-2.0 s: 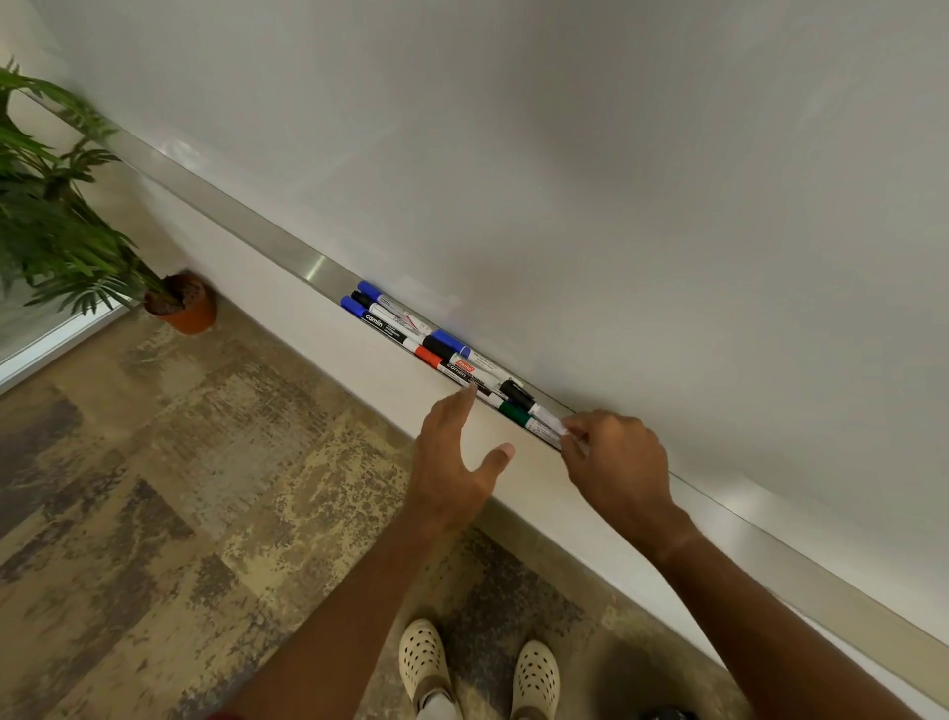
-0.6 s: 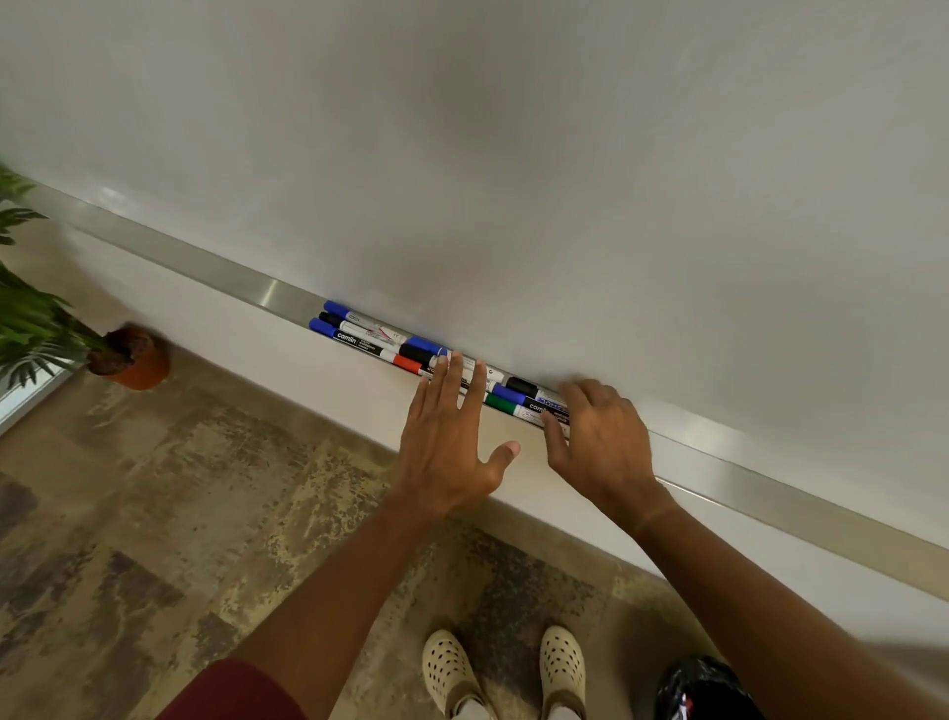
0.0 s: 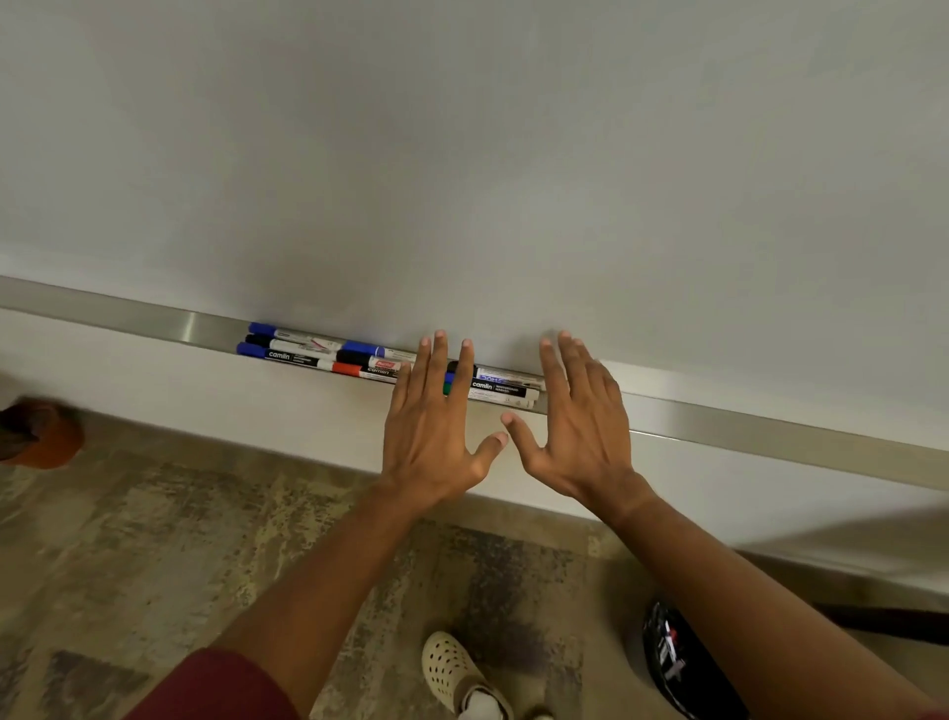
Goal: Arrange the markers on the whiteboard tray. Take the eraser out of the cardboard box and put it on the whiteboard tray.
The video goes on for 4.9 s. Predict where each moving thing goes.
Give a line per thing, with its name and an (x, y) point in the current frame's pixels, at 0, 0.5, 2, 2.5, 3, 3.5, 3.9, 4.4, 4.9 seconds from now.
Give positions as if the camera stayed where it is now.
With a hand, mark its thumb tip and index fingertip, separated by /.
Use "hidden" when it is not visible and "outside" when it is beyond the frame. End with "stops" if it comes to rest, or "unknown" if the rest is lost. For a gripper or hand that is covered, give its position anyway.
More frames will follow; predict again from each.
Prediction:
left hand: (510, 428)/(465, 338) (617, 488)/(567, 353) outside outside outside outside outside outside outside
right hand: (511, 410)/(555, 344) (629, 466)/(738, 380) unknown

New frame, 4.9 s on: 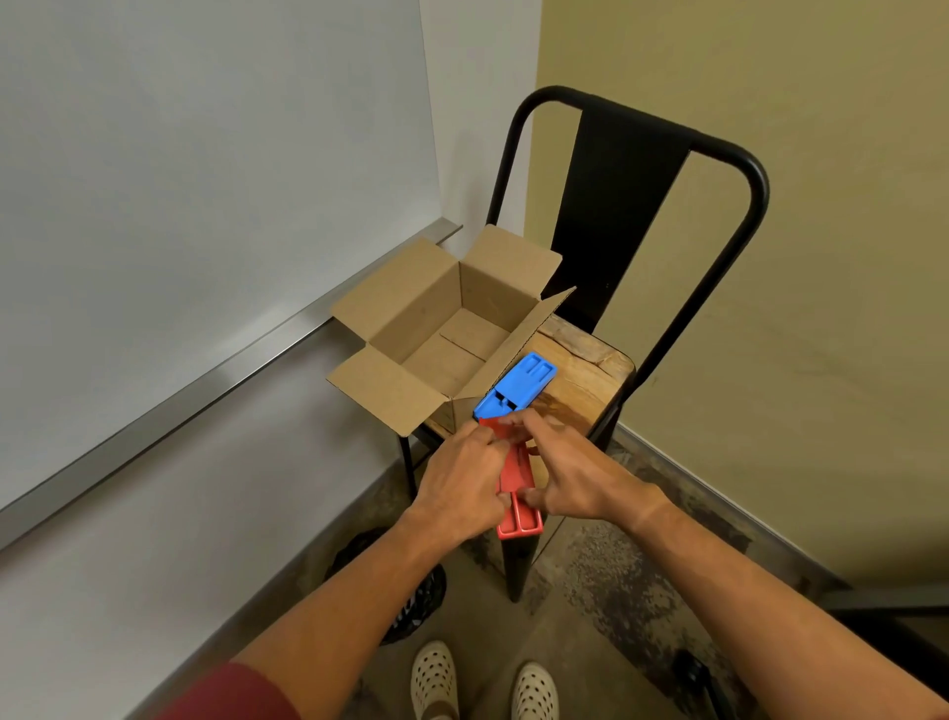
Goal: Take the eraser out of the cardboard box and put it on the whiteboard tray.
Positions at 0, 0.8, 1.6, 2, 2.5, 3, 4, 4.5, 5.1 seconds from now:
red whiteboard eraser: (513, 478) (475, 488) (474, 490) (461, 492) (404, 518) (210, 612) outside outside outside
blue whiteboard eraser: (516, 387) (512, 396) (509, 420) (504, 429) (462, 468) (292, 523) outside outside outside
left hand: (511, 489)/(508, 453) (484, 493)/(470, 464) (484, 494)/(465, 472) (470, 501)/(448, 490) (405, 523)/(380, 508) (216, 609)/(172, 624) outside outside outside
right hand: (515, 497)/(498, 420) (534, 401)/(518, 370) (525, 427)/(506, 395) (514, 445)/(505, 409) (465, 493)/(461, 449) (297, 561)/(291, 502) outside outside outside

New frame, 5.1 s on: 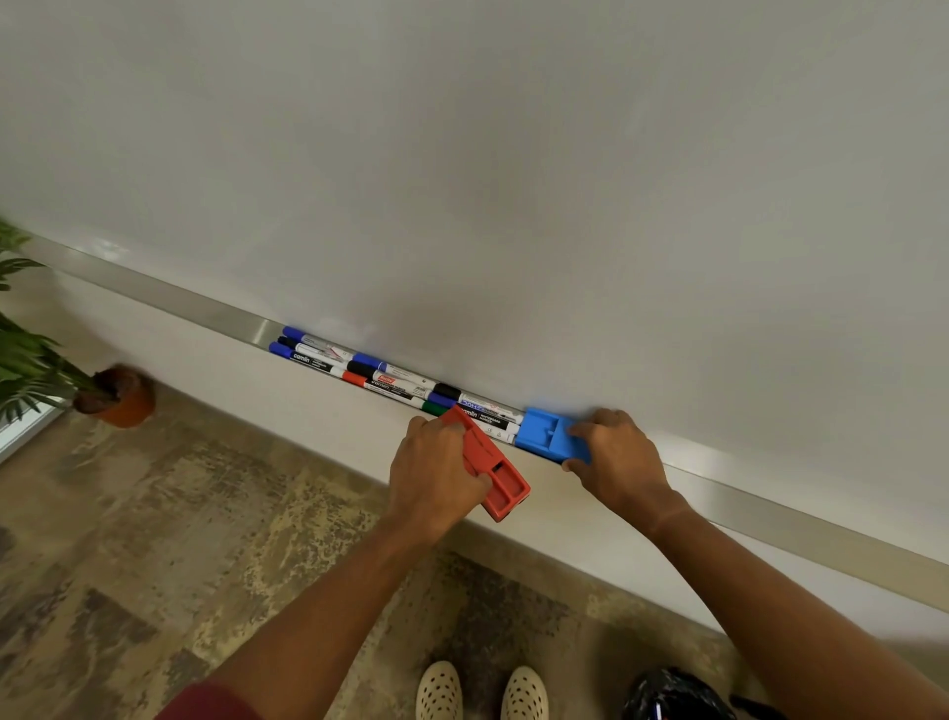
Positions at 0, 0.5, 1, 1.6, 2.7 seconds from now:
red whiteboard eraser: (485, 463) (493, 463) (538, 465) (626, 477) (682, 483)
left hand: (497, 467)/(469, 425) (507, 469)/(480, 427) (555, 477)/(525, 447) (658, 501)/(618, 466) (647, 512)/(604, 408)
right hand: (563, 459)/(569, 424) (565, 456)/(571, 428) (525, 511)/(546, 456) (638, 512)/(643, 489) (706, 525)/(701, 479)

